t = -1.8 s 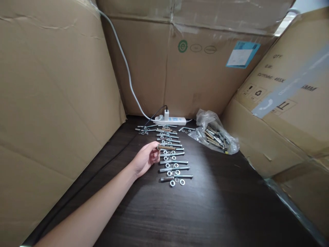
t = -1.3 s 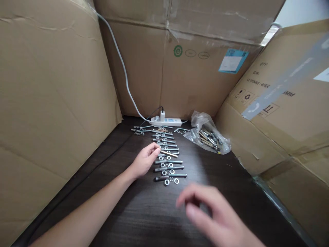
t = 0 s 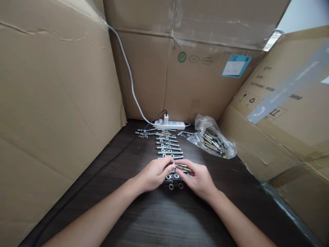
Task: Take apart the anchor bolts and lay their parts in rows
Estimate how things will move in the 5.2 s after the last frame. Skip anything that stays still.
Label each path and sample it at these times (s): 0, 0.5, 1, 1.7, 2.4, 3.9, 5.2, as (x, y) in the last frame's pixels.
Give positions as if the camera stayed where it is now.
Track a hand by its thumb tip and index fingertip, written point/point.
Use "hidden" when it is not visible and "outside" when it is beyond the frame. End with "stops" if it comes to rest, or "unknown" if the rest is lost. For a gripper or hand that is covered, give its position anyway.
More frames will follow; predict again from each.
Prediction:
brass-coloured nut and washers: (174, 165) (176, 167) (176, 167) (176, 167) (176, 166) (171, 170) (171, 173)

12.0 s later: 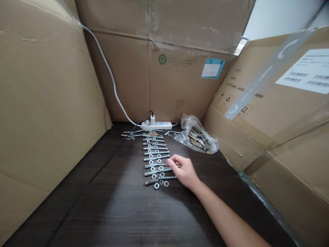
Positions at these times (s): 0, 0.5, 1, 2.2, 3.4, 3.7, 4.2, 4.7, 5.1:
brass-coloured anchor bolt: (174, 163) (169, 165) (169, 166) (169, 166) (162, 166) (165, 167) (160, 163) (128, 139) (131, 143)
right hand: (168, 161)/(170, 168) (169, 160)/(169, 168) (169, 161)/(170, 168) (169, 161)/(169, 169) (164, 167)/(170, 176) (163, 169)/(167, 178) (167, 164)/(168, 170) (168, 163)/(167, 165) (168, 163)/(167, 166)

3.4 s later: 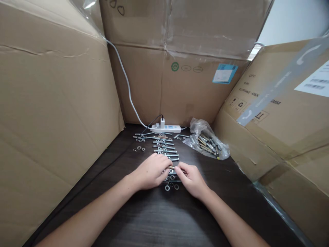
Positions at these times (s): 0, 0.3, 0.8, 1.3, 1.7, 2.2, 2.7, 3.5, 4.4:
brass-coloured anchor bolt: (173, 168) (176, 169) (171, 165) (140, 140) stops
left hand: (171, 171)/(171, 170) (173, 175)/(171, 177) (166, 163)/(169, 164) (138, 140)/(139, 140) (140, 143)/(140, 144) (135, 143)/(136, 143) (135, 143)/(137, 141) (141, 159)/(144, 150) (143, 154)/(144, 145)
right hand: (176, 169)/(181, 178) (174, 171)/(178, 180) (178, 166)/(179, 172) (179, 165)/(178, 168) (179, 165)/(177, 168) (177, 167)/(176, 170) (177, 167)/(175, 170) (180, 166)/(177, 171) (183, 163)/(181, 167)

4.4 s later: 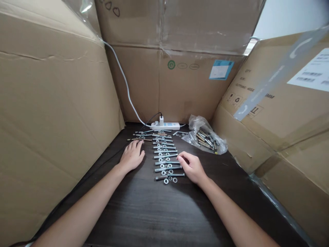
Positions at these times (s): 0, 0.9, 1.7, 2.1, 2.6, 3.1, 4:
anchor bolt with nut: hidden (208, 147) (196, 145) (175, 158) (176, 157) (177, 157) (179, 161)
left hand: (143, 151)/(144, 142) (148, 153)/(151, 155) (162, 152)/(167, 150) (171, 160)/(170, 160) (173, 164)/(174, 162) (176, 166)/(178, 162) (175, 164)/(176, 160)
right hand: (180, 157)/(178, 162) (208, 148)/(208, 147) (198, 148)/(196, 145) (180, 160)/(177, 158) (181, 160)/(182, 149) (180, 160)/(176, 159) (181, 162)/(180, 166)

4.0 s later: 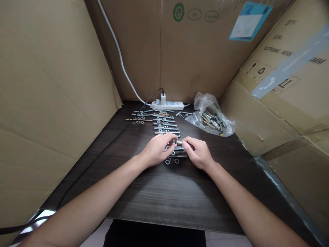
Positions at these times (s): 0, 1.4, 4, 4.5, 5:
anchor bolt with nut: (181, 143) (183, 145) (189, 143) stops

